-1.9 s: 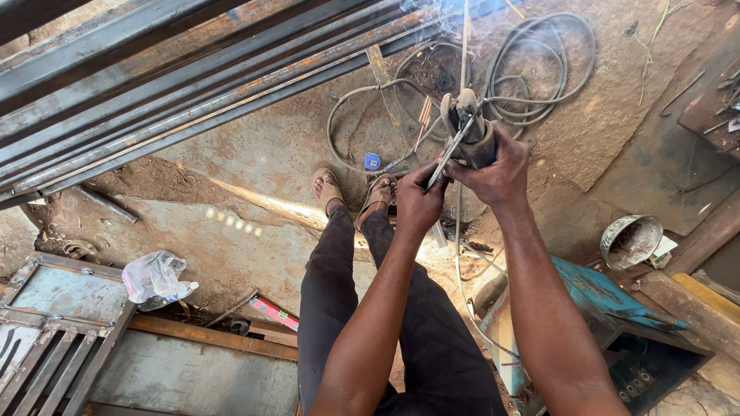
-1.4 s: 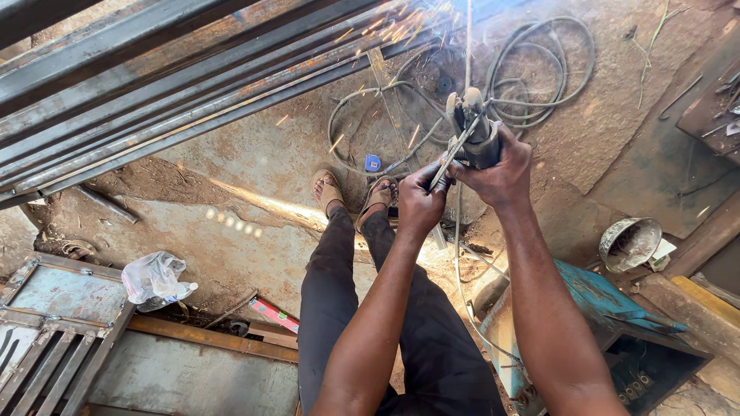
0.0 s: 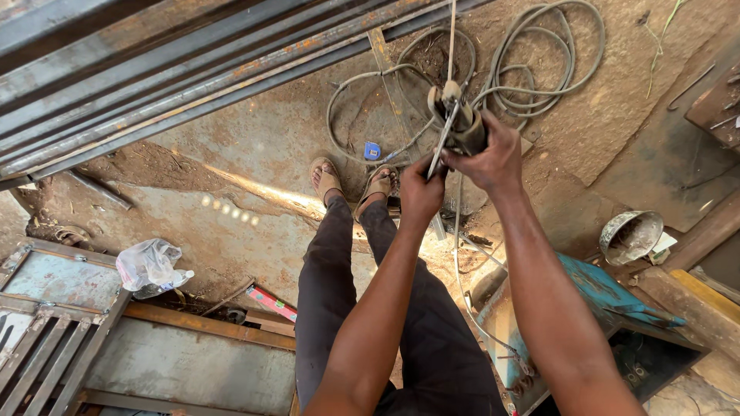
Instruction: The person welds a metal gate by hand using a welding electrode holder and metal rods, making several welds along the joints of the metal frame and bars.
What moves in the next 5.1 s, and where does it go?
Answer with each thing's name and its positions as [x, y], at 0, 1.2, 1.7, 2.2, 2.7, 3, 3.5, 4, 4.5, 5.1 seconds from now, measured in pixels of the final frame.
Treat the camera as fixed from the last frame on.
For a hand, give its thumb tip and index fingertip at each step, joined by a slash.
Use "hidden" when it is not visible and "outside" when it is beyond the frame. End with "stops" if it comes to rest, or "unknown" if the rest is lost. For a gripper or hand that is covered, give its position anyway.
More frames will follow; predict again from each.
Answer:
welding electrode holder with cable: [462, 120] [463, 104] [464, 103] [465, 103] [464, 103] [464, 103] [465, 103] [462, 114] stops
bunch of thin welding rods: [442, 143] [442, 125] [442, 122] [443, 122] [442, 121] [441, 121] [443, 122] [442, 133] [442, 124] [443, 124]
left hand: [446, 165]/[445, 159] [446, 149]/[447, 141] [446, 148]/[448, 149] [446, 146]/[447, 149] [444, 146]/[445, 144] [445, 149]/[446, 148] [446, 148]/[445, 139] [450, 153]/[449, 138] [444, 150]/[442, 135] [448, 150]/[447, 144]
right hand: [443, 151]/[462, 122] [439, 135]/[461, 109] stops

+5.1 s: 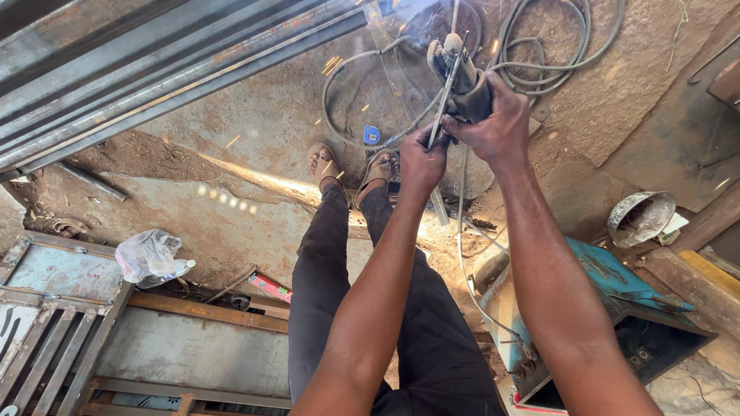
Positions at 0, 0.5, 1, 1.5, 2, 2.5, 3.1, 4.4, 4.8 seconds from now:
welding electrode holder with cable: [465, 87] [463, 88] [465, 89] [464, 89] [455, 105] [443, 102] [444, 71] [450, 73] [455, 75]
bunch of thin welding rods: [444, 104] [442, 106] [444, 106] [443, 107] [434, 127] [413, 130] [404, 106] [410, 105] [411, 106]
left hand: [449, 132]/[449, 126] [446, 134]/[444, 122] [448, 132]/[449, 125] [449, 133]/[448, 118] [442, 140]/[440, 123] [423, 143]/[429, 153] [419, 116]/[419, 100] [426, 117]/[429, 100] [427, 117]/[438, 112]
right hand: [437, 115]/[466, 86] [436, 116]/[466, 82] [445, 118]/[469, 90] [436, 116]/[464, 84] [432, 129]/[456, 98] [421, 126]/[444, 99] [418, 93]/[449, 63] [426, 95]/[455, 75] [430, 96]/[460, 69]

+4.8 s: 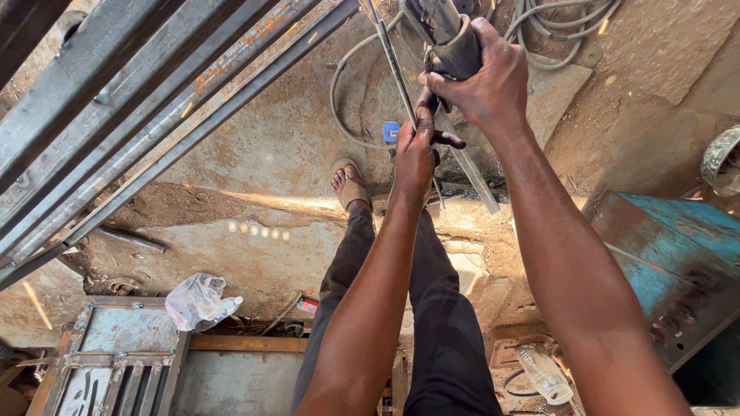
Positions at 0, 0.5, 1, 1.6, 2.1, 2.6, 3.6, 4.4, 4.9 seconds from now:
welding electrode holder with cable: [450, 43] [452, 37] [441, 69] [400, 202] [341, 241] [267, 284] [85, 254] [58, 257] [65, 251]
bunch of thin welding rods: [404, 95] [406, 96] [398, 106] [365, 220] [311, 268] [247, 316] [51, 303] [51, 291] [55, 291]
left hand: [425, 105]/[441, 94] [426, 107]/[433, 85] [422, 125]/[431, 108] [377, 242]/[378, 248] [308, 297]/[299, 273] [250, 346]/[242, 323] [62, 324]/[46, 311] [61, 312]/[46, 298] [66, 315]/[55, 299]
right hand: [422, 78]/[456, 33] [420, 78]/[452, 35] [417, 106]/[448, 62] [375, 235]/[386, 208] [320, 263]/[332, 232] [248, 315]/[264, 272] [72, 286]/[86, 259] [46, 293]/[64, 258] [49, 283]/[72, 245]

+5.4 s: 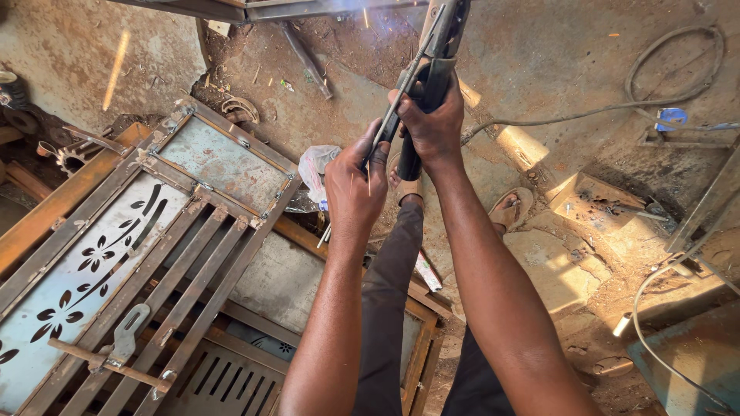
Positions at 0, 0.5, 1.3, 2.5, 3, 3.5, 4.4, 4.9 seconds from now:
welding electrode holder with cable: [435, 72] [434, 72] [433, 72] [433, 83] [440, 181] [446, 239] [290, 247] [168, 156]
bunch of thin welding rods: [391, 113] [389, 113] [388, 114] [387, 122] [395, 228] [402, 288] [237, 303] [175, 181]
left hand: [384, 146]/[375, 121] [384, 143]/[374, 118] [384, 146]/[375, 121] [377, 157]/[372, 130] [396, 237]/[388, 216] [409, 311]/[398, 289] [245, 335]/[230, 308] [193, 212]/[187, 196]
right hand: [393, 96]/[417, 73] [389, 95]/[414, 74] [388, 98]/[413, 76] [387, 112]/[413, 92] [406, 199]/[429, 178] [415, 259]/[433, 230] [285, 265]/[289, 255] [159, 200]/[174, 158]

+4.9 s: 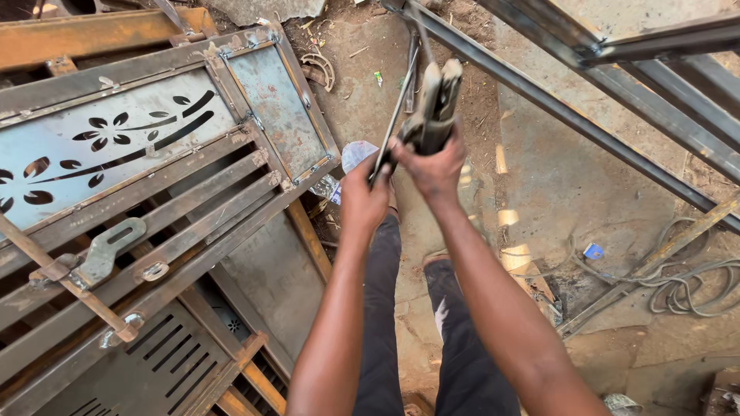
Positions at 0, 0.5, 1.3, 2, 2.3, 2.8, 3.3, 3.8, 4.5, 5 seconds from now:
welding electrode holder with cable: [435, 118] [444, 61] [442, 66] [441, 63] [440, 65] [440, 64] [439, 72] [461, 185] [588, 263] [580, 185]
bunch of thin welding rods: [390, 133] [381, 101] [379, 104] [376, 102] [375, 103] [374, 103] [373, 108] [402, 196] [443, 226] [443, 234]
left hand: [388, 167]/[383, 150] [394, 116]/[396, 103] [393, 121]/[394, 107] [393, 117]/[394, 105] [391, 119]/[392, 106] [391, 120]/[392, 107] [390, 127]/[390, 113] [409, 220]/[409, 208] [436, 252]/[439, 251] [439, 258]/[442, 256]
right hand: [391, 144]/[424, 119] [399, 80]/[436, 63] [397, 85]/[434, 71] [397, 85]/[436, 67] [396, 85]/[432, 67] [394, 84]/[431, 66] [396, 92]/[432, 72] [419, 199]/[453, 181] [555, 276]/[604, 253] [566, 208]/[601, 185]

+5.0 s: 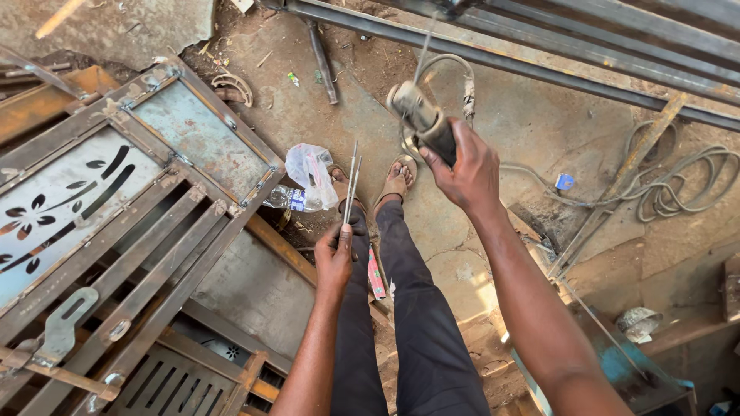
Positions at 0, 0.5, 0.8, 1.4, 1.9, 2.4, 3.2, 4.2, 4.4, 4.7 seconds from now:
welding electrode holder with cable: [428, 125] [436, 101] [437, 101] [435, 96] [433, 94] [406, 147] [596, 289] [393, 166] [374, 151] [356, 137]
bunch of thin welding rods: [349, 201] [348, 200] [348, 200] [346, 204] [344, 205] [338, 209] [313, 206] [280, 152] [289, 140] [314, 158]
left hand: [349, 223]/[356, 221] [347, 227]/[354, 222] [346, 227]/[354, 222] [344, 230]/[352, 225] [344, 230]/[351, 226] [340, 237]/[346, 240] [317, 230]/[318, 238] [281, 172]/[277, 171] [290, 160]/[287, 158] [315, 177]/[315, 176]
right hand: [423, 149]/[445, 119] [428, 125]/[452, 102] [428, 126]/[453, 98] [423, 121]/[450, 96] [419, 118]/[440, 101] [407, 166]/[424, 141] [592, 303]/[608, 276] [398, 178]/[400, 157] [378, 165]/[380, 142] [361, 152]/[360, 128]

